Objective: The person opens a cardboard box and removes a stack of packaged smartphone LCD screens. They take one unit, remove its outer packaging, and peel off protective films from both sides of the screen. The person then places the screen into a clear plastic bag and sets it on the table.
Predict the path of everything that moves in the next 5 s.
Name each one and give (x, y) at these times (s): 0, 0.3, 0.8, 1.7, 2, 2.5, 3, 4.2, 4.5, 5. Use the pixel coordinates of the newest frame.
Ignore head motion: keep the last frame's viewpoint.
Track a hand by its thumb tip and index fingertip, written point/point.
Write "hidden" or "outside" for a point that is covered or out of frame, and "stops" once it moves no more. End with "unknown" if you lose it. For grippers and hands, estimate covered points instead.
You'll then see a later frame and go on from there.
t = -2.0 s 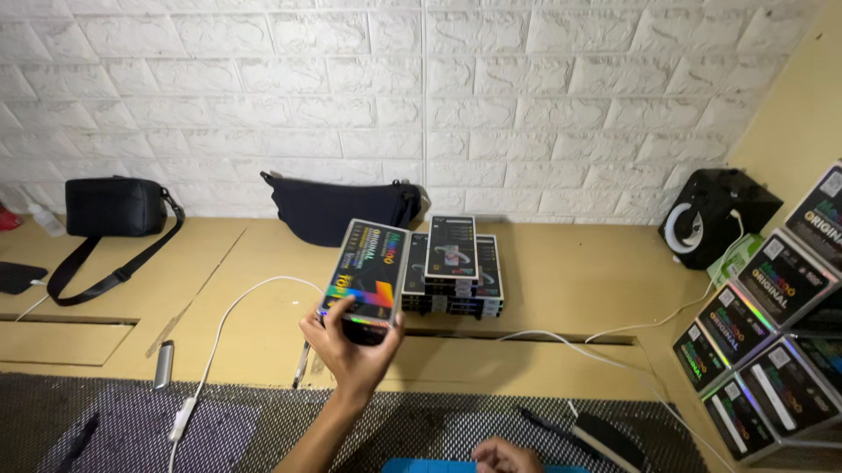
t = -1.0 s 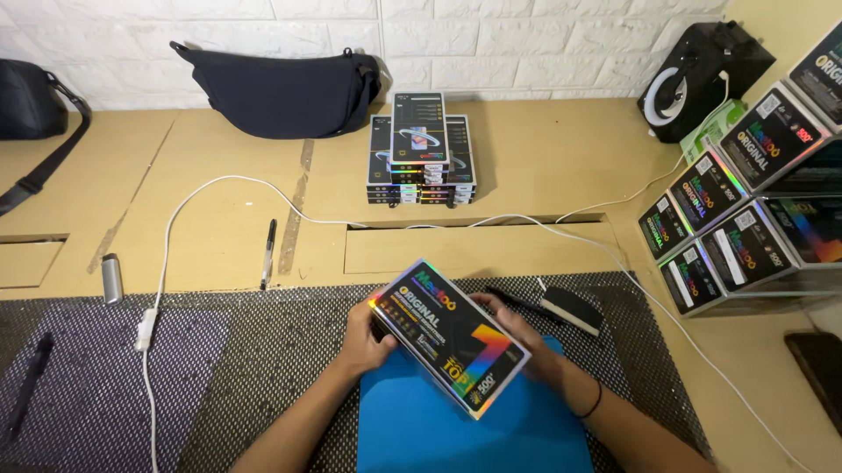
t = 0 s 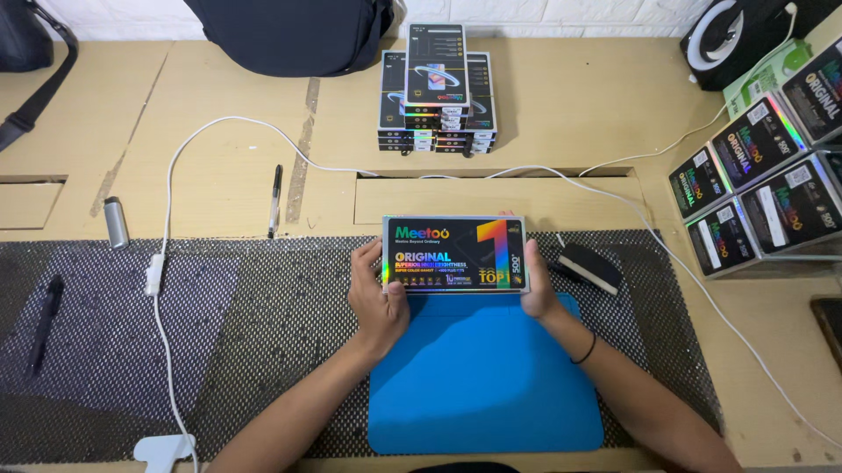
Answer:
black holographic Meetoo cardboard box: (455, 255) (450, 249) (437, 249) (453, 259) (450, 239) (449, 242) (450, 247) (511, 205) (470, 232) (430, 216)
stack of black LCD packets: hidden hidden hidden (455, 249) (455, 249) (455, 249) (449, 247) hidden hidden (477, 273)
left hand: (394, 295)/(383, 254) (424, 307)/(400, 273) (469, 322)/(447, 314) (463, 311)/(443, 315) (455, 308)/(437, 313) (420, 295)/(415, 267) (378, 246)/(392, 276) (454, 333)/(438, 275) (475, 341)/(405, 280) (425, 288)/(355, 271)
right hand: (527, 254)/(494, 239) (527, 241)/(528, 206) (451, 294)/(444, 234) (464, 239)/(456, 222) (459, 151)/(472, 146) (498, 213)/(477, 183) (526, 231)/(490, 208) (555, 225)/(527, 199) (520, 253)/(478, 238) (495, 242)/(437, 248)

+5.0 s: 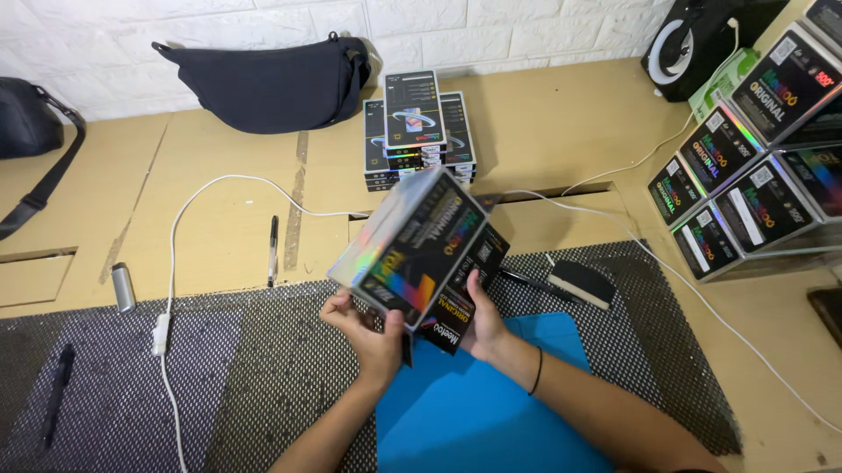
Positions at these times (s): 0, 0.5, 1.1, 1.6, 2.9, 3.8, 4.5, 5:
black holographic Meetoo cardboard box: (414, 250) (337, 240) (336, 241) (308, 245) stops
stack of black LCD packets: (463, 300) (444, 279) (458, 268) (459, 268) (455, 274) (458, 304) (493, 301) (474, 311)
left hand: (416, 320)/(349, 309) (301, 329)/(342, 297) (322, 316)/(351, 343) (275, 304)/(258, 267) (378, 297)/(382, 250) (426, 336)/(416, 289) (515, 400)/(430, 320) (472, 379)/(412, 316)
right hand: (479, 268)/(426, 279) (477, 272)/(440, 281) (495, 262)/(457, 272) (499, 254)/(460, 268) (494, 261)/(454, 277) (487, 293)/(452, 301) (538, 315)/(477, 301) (527, 329)/(541, 251)

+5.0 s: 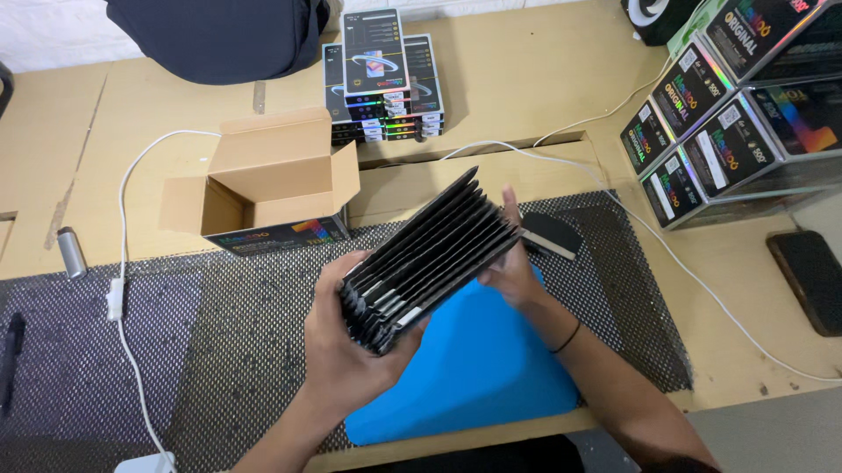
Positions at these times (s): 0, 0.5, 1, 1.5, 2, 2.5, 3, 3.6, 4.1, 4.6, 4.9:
stack of black LCD packets: (428, 259) (425, 304) (396, 298) (391, 314) (387, 301) (387, 251) (378, 237) (368, 232) stops
single black Meetoo bubble packet: hidden hidden hidden hidden hidden hidden hidden (447, 218) (436, 337) (396, 326) (387, 319)
left hand: (423, 326)/(358, 264) (416, 340)/(445, 255) (290, 356)/(336, 264) (420, 381)/(362, 264) (406, 376)/(373, 254) (412, 310)/(390, 244) (391, 240)/(393, 260) (347, 265)/(364, 260) (457, 383)/(399, 283) (427, 341)/(415, 290) (422, 346)/(399, 277)
right hand: (488, 278)/(506, 201) (436, 345)/(429, 274) (423, 346)/(420, 250) (418, 361)/(402, 285) (415, 362)/(401, 299) (409, 314)/(431, 257) (391, 251)/(428, 273) (447, 249)/(445, 231) (411, 376)/(407, 366) (448, 328)/(442, 311) (475, 286)/(481, 297)

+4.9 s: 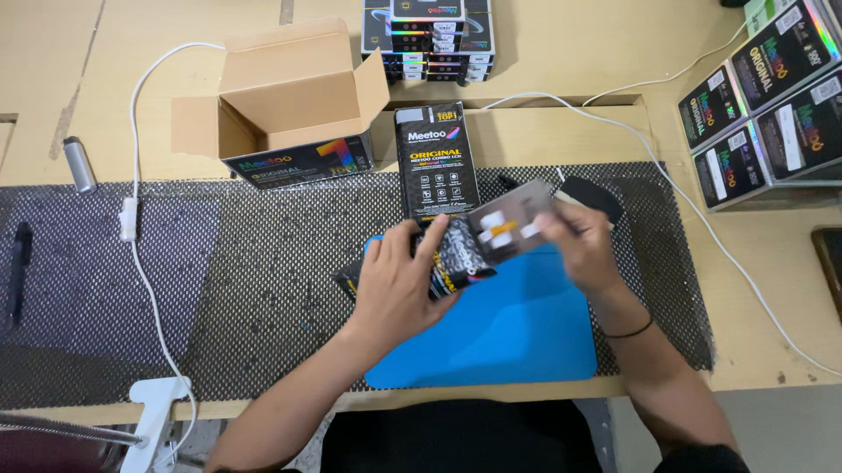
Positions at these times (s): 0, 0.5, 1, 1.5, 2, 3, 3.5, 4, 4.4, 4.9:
single black Meetoo bubble packet: (418, 265) (360, 233) (344, 244) stops
phone LCD screen with flex cable: (507, 226) (513, 251) (495, 279) (442, 235) (478, 234) (481, 231) (483, 226) (478, 228) (482, 223) (482, 221)
left hand: (456, 296)/(448, 221) (390, 210)/(327, 189) (466, 296)/(472, 267) (444, 274)/(440, 267) (487, 342)/(482, 349) (462, 326)/(485, 347) (457, 321)/(482, 345) (467, 318)/(472, 352) (475, 318)/(481, 321) (481, 317)/(482, 301)
right hand: (523, 240)/(524, 253) (563, 199)/(551, 213) (521, 242)/(512, 261) (473, 307)/(462, 295) (508, 318)/(508, 315) (503, 313)/(494, 289) (502, 313)/(495, 289) (497, 310)/(490, 287) (492, 310)/(488, 290) (485, 311)/(484, 289)

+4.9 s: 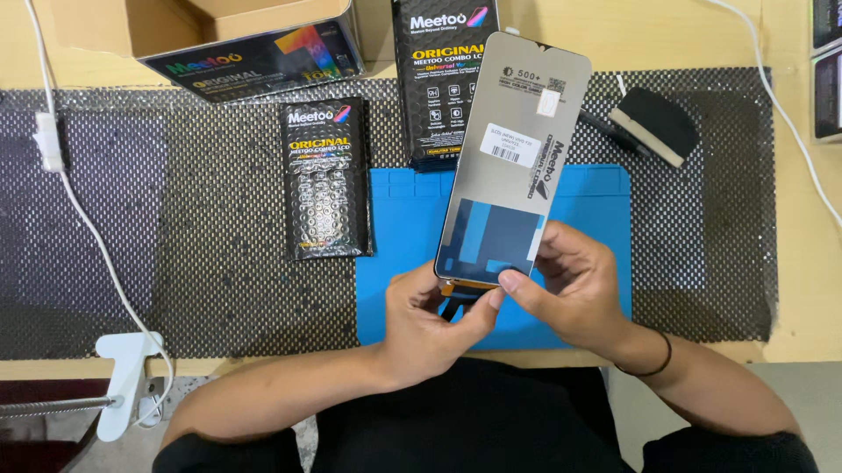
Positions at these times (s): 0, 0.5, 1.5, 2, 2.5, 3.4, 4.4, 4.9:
phone LCD screen with flex cable: (512, 162) (513, 162) (520, 164) (527, 157) (585, 90) (558, 111) (530, 130) (535, 127)
left hand: (502, 301)/(504, 278) (492, 299)/(496, 301) (472, 307)/(483, 346) (496, 304)/(505, 296) (524, 337)/(518, 281) (529, 411)/(534, 406) (543, 419)/(549, 396) (535, 418)/(548, 395)
right hand: (506, 286)/(506, 255) (510, 283)/(507, 248) (518, 297)/(514, 258) (531, 278)/(520, 245) (612, 192)/(597, 151) (594, 201)/(576, 160) (572, 208)/(547, 175) (576, 209)/(552, 173)

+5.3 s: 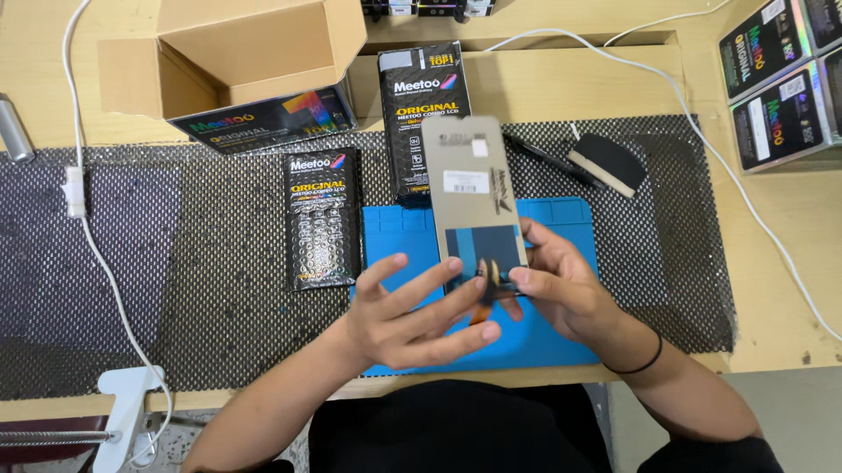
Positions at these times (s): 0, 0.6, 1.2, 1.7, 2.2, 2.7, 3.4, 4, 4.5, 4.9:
phone LCD screen with flex cable: (475, 208) (436, 289) (427, 301) (438, 285) (452, 296) (457, 309) (445, 299) (467, 319) (470, 310) (470, 312)
left hand: (486, 310)/(504, 343) (478, 356)/(486, 359) (443, 374)/(446, 357) (446, 360)/(453, 336) (449, 372)/(460, 344) (460, 397)/(466, 368) (443, 342)/(451, 330) (476, 383)/(483, 354) (489, 366)/(490, 345) (485, 365)/(483, 338)
right hand: (517, 283)/(488, 240) (511, 338)/(461, 312) (732, 263)/(725, 220) outside (502, 338)/(481, 264) (573, 285)/(569, 261) outside (462, 309)/(451, 298) (462, 301)/(459, 284) (470, 301)/(456, 287)

